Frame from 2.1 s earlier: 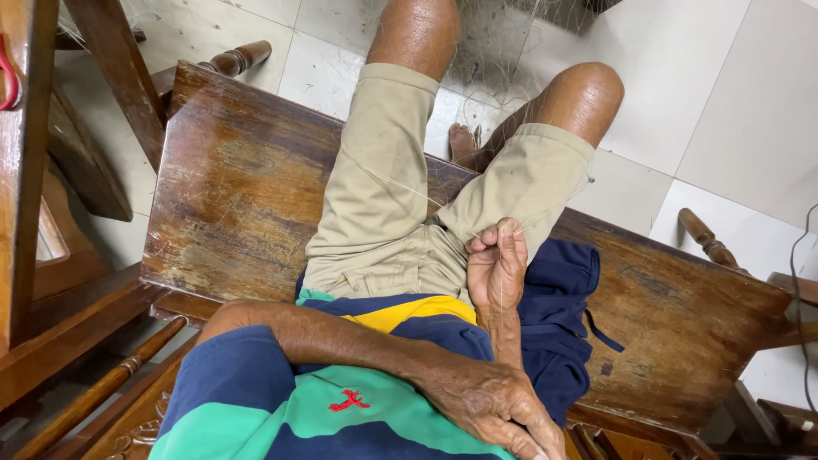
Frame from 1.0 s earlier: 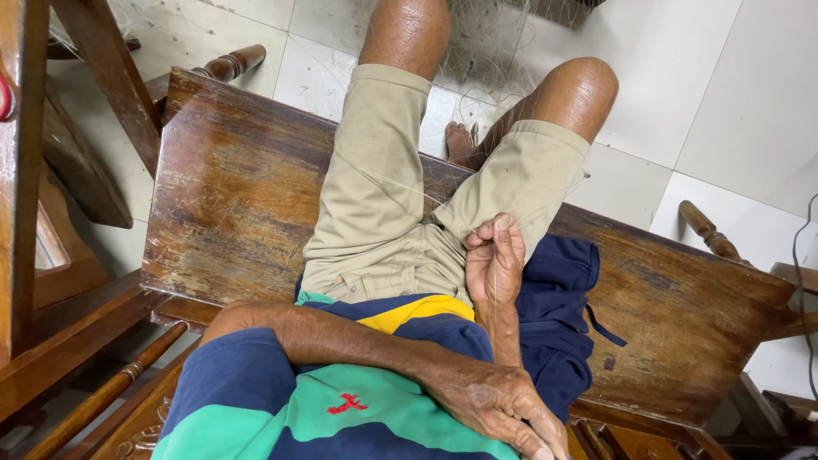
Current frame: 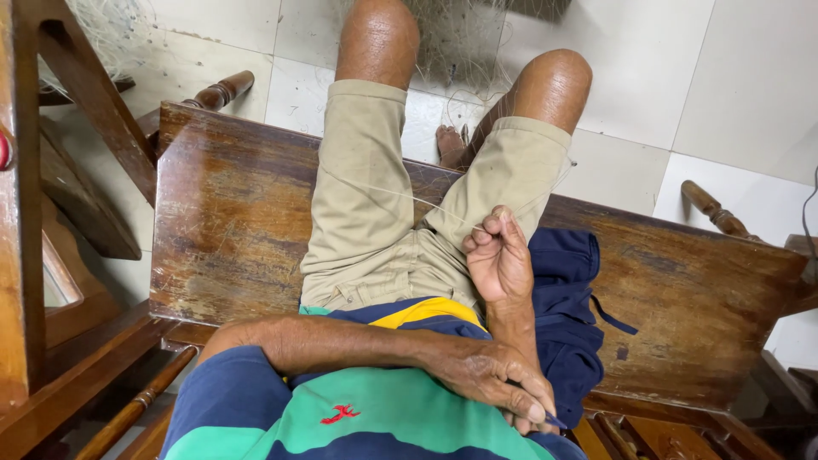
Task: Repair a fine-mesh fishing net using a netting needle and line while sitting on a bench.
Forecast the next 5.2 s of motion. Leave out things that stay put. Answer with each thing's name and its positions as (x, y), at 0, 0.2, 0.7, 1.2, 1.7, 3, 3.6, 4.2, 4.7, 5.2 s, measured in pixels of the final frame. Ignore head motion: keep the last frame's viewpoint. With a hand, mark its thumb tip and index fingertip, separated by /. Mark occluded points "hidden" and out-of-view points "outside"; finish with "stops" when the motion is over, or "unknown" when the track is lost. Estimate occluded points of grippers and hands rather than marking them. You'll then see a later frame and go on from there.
purple netting needle: (553, 420) (556, 405) (456, 235) (436, 325) (497, 378) (517, 228) (516, 245) (516, 259) (523, 272) (490, 295)
fine-mesh fishing net with edge line: (476, 226) (480, 227) (480, 244) (480, 241) (481, 235) (549, 238) (551, 238) (551, 236) (542, 231) (471, 253)
left hand: (537, 418)/(550, 428) (540, 398)/(551, 405) (449, 240)/(461, 232) (428, 331)/(436, 331) (489, 378)/(479, 389) (507, 214)/(505, 215) (528, 226)/(520, 226) (510, 232)/(524, 238) (520, 264)/(516, 254) (497, 328)/(516, 334)
right hand: (503, 216)/(501, 219) (510, 217)/(510, 224) (512, 227)/(510, 237) (510, 226)/(507, 232) (506, 223)/(504, 228) (514, 239)/(509, 244) (515, 248)/(512, 248) (516, 249)/(504, 247) (487, 238)/(490, 240) (490, 239)/(493, 241)

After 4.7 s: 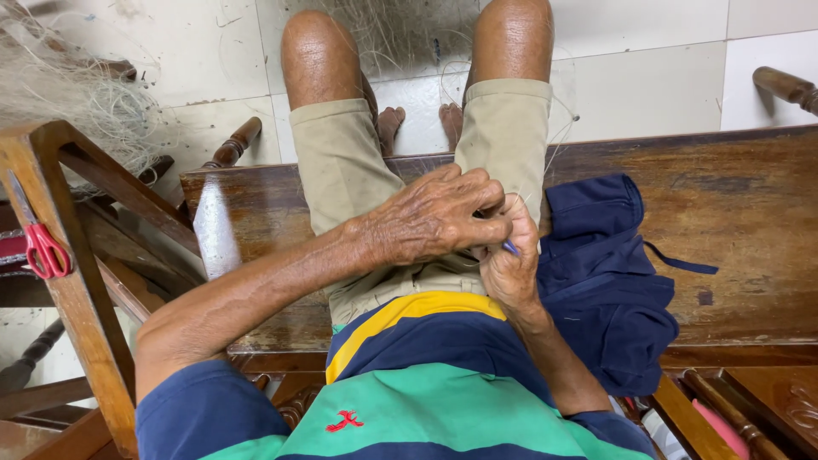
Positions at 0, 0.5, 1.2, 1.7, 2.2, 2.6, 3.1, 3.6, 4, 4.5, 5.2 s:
purple netting needle: (509, 247) (506, 272) (595, 397) (618, 419) (641, 432) (625, 422) (600, 394) (535, 341) (495, 309) (479, 323) (440, 184)
fine-mesh fishing net with edge line: (539, 192) (473, 234) (478, 219) (475, 217) (475, 218) (475, 215) (479, 205) (477, 201) (471, 197) (473, 188) (477, 195)
left hand: (501, 240)/(500, 228) (522, 304)/(541, 306) (568, 382)/(590, 371) (585, 426)/(602, 424) (608, 440)/(633, 446) (600, 416)/(617, 419) (581, 390)/(589, 391) (479, 342)/(496, 342) (485, 314)/(495, 312) (471, 328)/(482, 323) (469, 200)/(469, 174)
right hand: (482, 215)/(488, 216) (489, 214)/(492, 216) (500, 208)/(502, 209) (501, 207)/(501, 209) (501, 208)/(501, 210) (502, 202)/(503, 205) (510, 189)/(510, 191) (501, 180)/(501, 185) (499, 175)/(495, 183) (499, 164)/(496, 172) (497, 178)/(493, 194)

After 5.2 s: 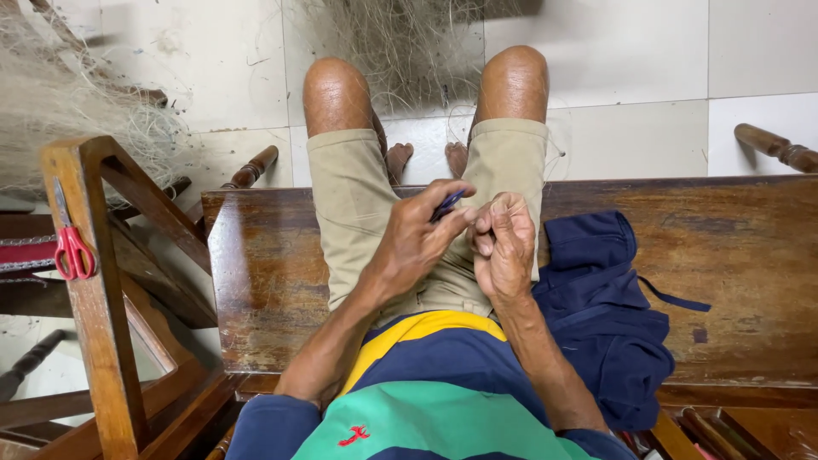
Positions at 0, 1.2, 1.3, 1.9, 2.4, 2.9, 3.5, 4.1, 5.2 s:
purple netting needle: (449, 202) (434, 244) (438, 236) (459, 239) (465, 248) (461, 245) (446, 244) stops
fine-mesh fishing net with edge line: (481, 217) (467, 217) (467, 216) (474, 219) (475, 219) (475, 220) (474, 216) (461, 217) (458, 215)
left hand: (474, 217)/(475, 194) (466, 240)/(452, 225) (472, 239)/(460, 222) (477, 231)/(480, 232) (479, 239)/(481, 239) (473, 238)/(476, 240) (466, 238)/(466, 239) stops
right hand: (500, 202)/(496, 217) (502, 198)/(496, 205) (502, 197)/(494, 206) (499, 198)/(496, 204) (493, 198)/(492, 204) (494, 198)/(493, 202) (505, 202)/(495, 202) (484, 200)/(476, 195) (484, 198)/(473, 202)

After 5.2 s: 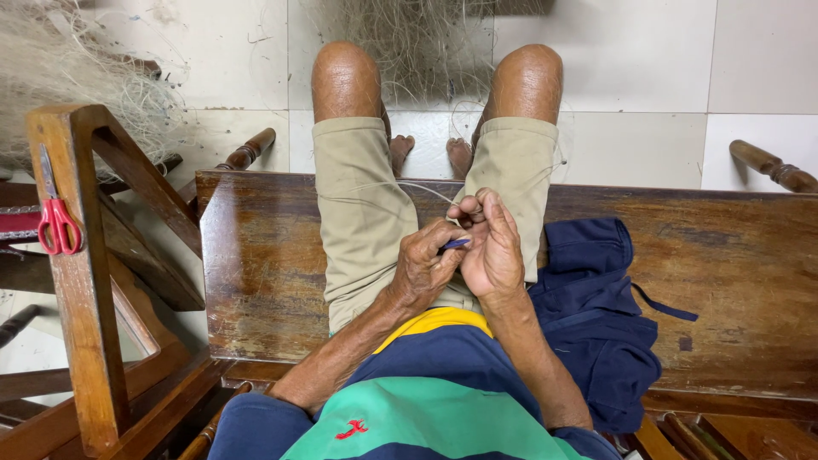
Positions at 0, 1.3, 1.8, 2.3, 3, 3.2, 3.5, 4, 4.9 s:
purple netting needle: (454, 244) (436, 239) (426, 237) (407, 218) (403, 213) (393, 210) (378, 209) (364, 210) (311, 211)
left hand: (469, 238)/(469, 239) (459, 234)/(460, 230) (453, 235)/(450, 232) (429, 210)/(439, 202) (429, 202)/(431, 203) (424, 194)/(426, 190) (404, 195)/(408, 190) (370, 184)/(373, 180) (330, 199)/(338, 198)
right hand: (491, 196)/(480, 200) (497, 200)/(479, 191) (492, 197)/(480, 189) (490, 204)/(477, 198) (490, 205)/(480, 195) (497, 201)/(486, 189) (498, 206)/(490, 192) (492, 207)/(490, 187) (494, 199)/(495, 185)

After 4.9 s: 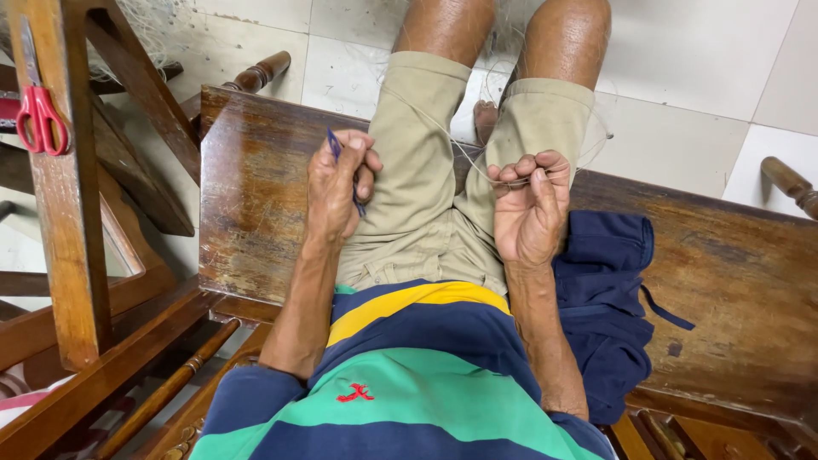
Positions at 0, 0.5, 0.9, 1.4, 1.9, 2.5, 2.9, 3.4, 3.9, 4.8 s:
purple netting needle: (337, 151) (424, 191) (442, 198) (441, 147) (443, 118) (435, 98) (445, 141) (452, 190) (471, 205) (465, 191)
fine-mesh fishing net with edge line: (496, 181) (502, 185) (506, 194) (507, 179) (503, 176) (507, 170) (507, 168) (508, 172) (505, 175) (502, 177)
left hand: (360, 141)/(369, 141) (458, 205)/(452, 173) (467, 199)/(474, 192) (475, 143)/(482, 136) (477, 116)/(485, 118) (469, 91)/(477, 98) (480, 137)/(489, 132) (488, 183)/(494, 175) (500, 200)/(507, 192) (495, 190)/(500, 183)
right hand: (538, 172)/(542, 157) (538, 177)/(551, 160) (537, 177)/(549, 163) (555, 171)/(560, 154) (562, 161)/(564, 139) (569, 155)/(567, 135) (568, 160)/(567, 136) (564, 166)/(565, 139) (562, 166)/(562, 140) (559, 172)/(562, 146)

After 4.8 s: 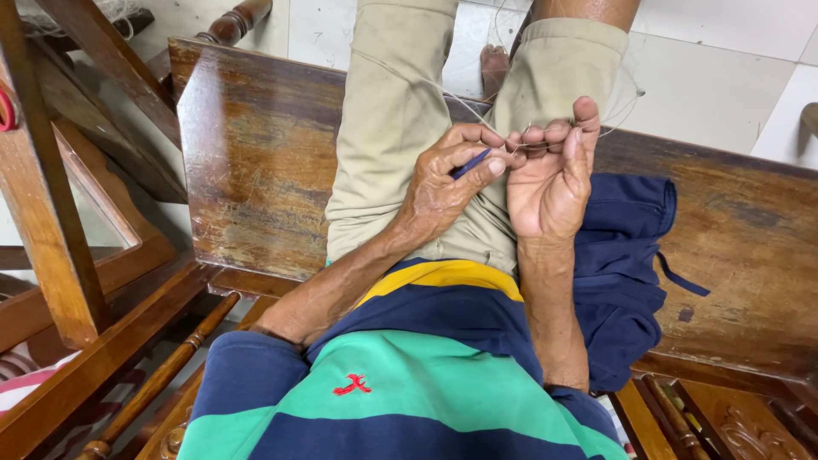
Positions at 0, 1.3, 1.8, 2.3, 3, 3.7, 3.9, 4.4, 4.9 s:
purple netting needle: (469, 164) (466, 162) (462, 164) (462, 170) (471, 180) (479, 188) (486, 193) (478, 185) (455, 136)
fine-mesh fishing net with edge line: (511, 144) (509, 151) (505, 152) (502, 156) (503, 165) (501, 161) (504, 158) (509, 161) (515, 141)
left hand: (503, 162)/(508, 153) (501, 158)/(505, 156) (494, 158)/(500, 152) (497, 165)/(501, 161) (505, 175)/(508, 168) (509, 186)/(515, 176) (513, 192)/(520, 181) (499, 179)/(507, 164) (493, 135)/(502, 127)
right hand: (577, 136)/(581, 105) (540, 146)/(541, 120) (529, 144)/(519, 142) (515, 155)/(512, 154) (519, 159)/(514, 163) (526, 161)/(523, 167) (530, 159)/(524, 165) (542, 154)/(534, 153) (556, 150)/(545, 147)

